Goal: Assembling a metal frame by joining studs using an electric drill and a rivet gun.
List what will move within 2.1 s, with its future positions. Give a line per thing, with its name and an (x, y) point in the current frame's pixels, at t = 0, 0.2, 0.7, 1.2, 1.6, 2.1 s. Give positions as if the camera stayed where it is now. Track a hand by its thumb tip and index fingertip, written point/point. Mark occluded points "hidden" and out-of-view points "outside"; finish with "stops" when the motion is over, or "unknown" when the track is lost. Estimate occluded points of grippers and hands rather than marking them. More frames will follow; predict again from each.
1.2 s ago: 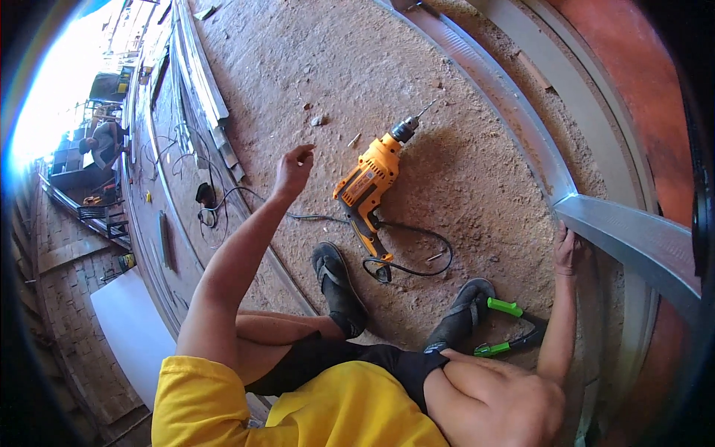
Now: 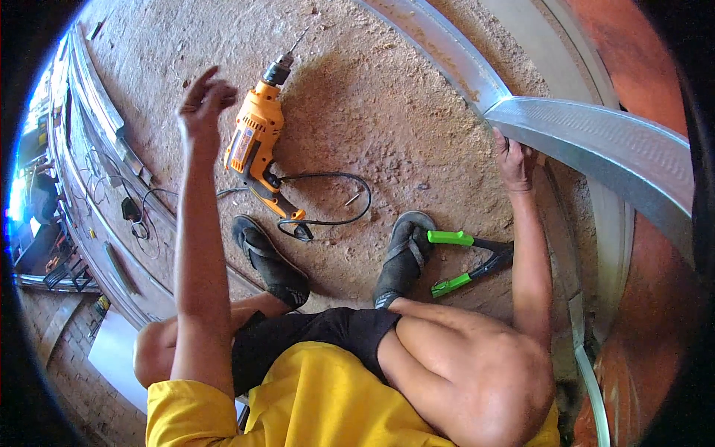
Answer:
left hand: (226, 86)/(225, 73) (390, 124)/(394, 119) (474, 135)/(473, 132) stops

